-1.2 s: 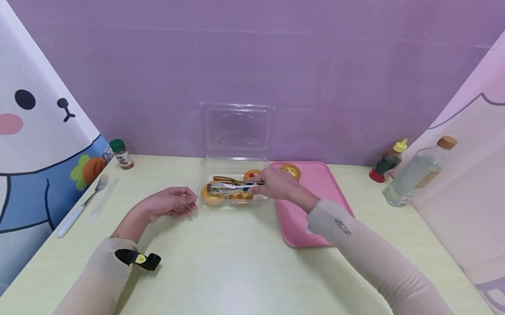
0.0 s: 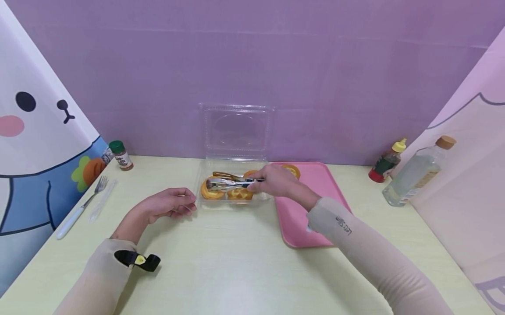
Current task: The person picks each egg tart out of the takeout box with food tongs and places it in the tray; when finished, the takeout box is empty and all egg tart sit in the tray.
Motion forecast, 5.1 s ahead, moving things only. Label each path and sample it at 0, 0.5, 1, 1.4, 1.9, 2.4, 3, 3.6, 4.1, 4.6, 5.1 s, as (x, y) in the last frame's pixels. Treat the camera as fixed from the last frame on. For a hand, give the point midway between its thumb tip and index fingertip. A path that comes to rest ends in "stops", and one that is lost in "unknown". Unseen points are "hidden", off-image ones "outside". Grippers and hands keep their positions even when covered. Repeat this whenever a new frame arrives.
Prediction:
metal food tongs: (240, 181) (244, 178) (248, 171) (257, 168) (273, 165) (290, 159) (312, 161) (326, 165) (341, 171) (337, 176) (335, 177)
egg tart with blueberries: (212, 189) (216, 183) (221, 176) (230, 173) (247, 168) (263, 161) (288, 159) (303, 162) (318, 166) (314, 173) (313, 174)
right hand: (245, 185) (251, 180) (258, 174) (267, 172) (282, 173) (301, 168) (324, 167) (337, 172) (350, 180) (347, 184) (345, 186)

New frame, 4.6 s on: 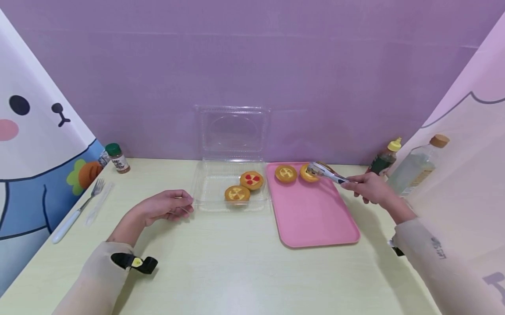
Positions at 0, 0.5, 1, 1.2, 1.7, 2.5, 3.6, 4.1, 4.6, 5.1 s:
metal food tongs: (333, 176) (331, 177) (332, 176) (332, 176) (335, 173) (292, 183) (262, 191) (257, 191) (253, 191) (252, 190)
right hand: (343, 184) (341, 185) (341, 185) (341, 185) (343, 181) (299, 189) (271, 195) (264, 195) (259, 196) (259, 194)

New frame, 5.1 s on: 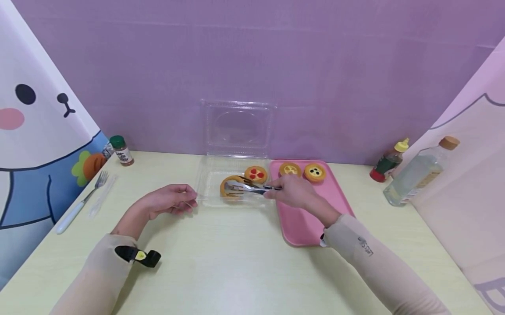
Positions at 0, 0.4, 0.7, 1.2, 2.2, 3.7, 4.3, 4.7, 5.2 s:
metal food tongs: (256, 187) (256, 184) (257, 181) (263, 179) (283, 178) (316, 187) (316, 199) stops
egg tart with yellow fruit: (233, 188) (233, 184) (234, 180) (238, 177) (258, 172) (292, 178) (293, 193) stops
right hand: (263, 192) (265, 189) (266, 187) (272, 185) (293, 185) (328, 198) (328, 207) stops

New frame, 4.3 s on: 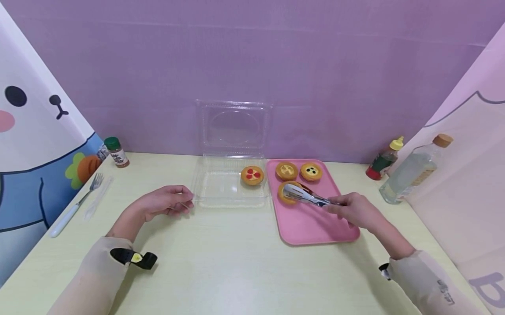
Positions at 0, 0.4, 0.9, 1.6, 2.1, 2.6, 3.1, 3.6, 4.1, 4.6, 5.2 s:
metal food tongs: (312, 198) (312, 198) (310, 196) (311, 194) (312, 193) (316, 191) (308, 181) (285, 174) (276, 171) (273, 171) (270, 175)
right hand: (324, 206) (323, 206) (322, 204) (321, 202) (323, 200) (326, 198) (318, 188) (291, 178) (278, 174) (281, 182) (275, 182)

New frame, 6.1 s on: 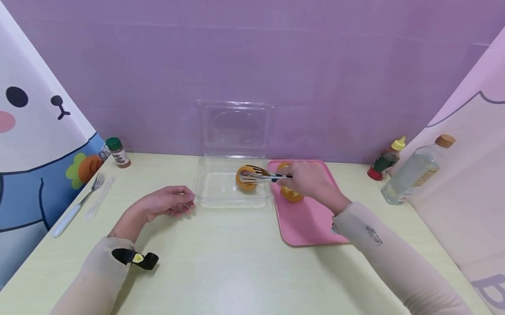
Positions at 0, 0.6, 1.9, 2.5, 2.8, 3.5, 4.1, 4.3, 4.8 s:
metal food tongs: (269, 177) (267, 175) (286, 175) (303, 174) (314, 173) (336, 180) (342, 189) (342, 192) (341, 196)
egg tart with red fruit: (247, 179) (243, 175) (260, 171) (278, 169) (289, 168) (312, 175) (318, 183) (318, 187) (317, 192)
right hand: (276, 181) (277, 184) (297, 182) (316, 182) (326, 182) (350, 192) (355, 200) (355, 202) (353, 206)

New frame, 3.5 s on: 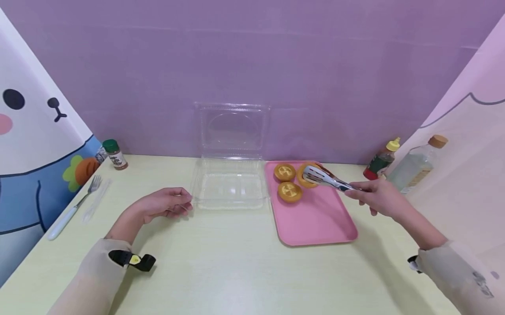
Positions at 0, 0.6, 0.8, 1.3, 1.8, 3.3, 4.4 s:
metal food tongs: (332, 180) (338, 189) (338, 192) (337, 196) (336, 196) (339, 194) (352, 184)
egg tart with red fruit: (309, 175) (315, 184) (315, 187) (313, 192) stops
right hand: (346, 192) (351, 200) (351, 202) (349, 206) (349, 206) (351, 207) (362, 196)

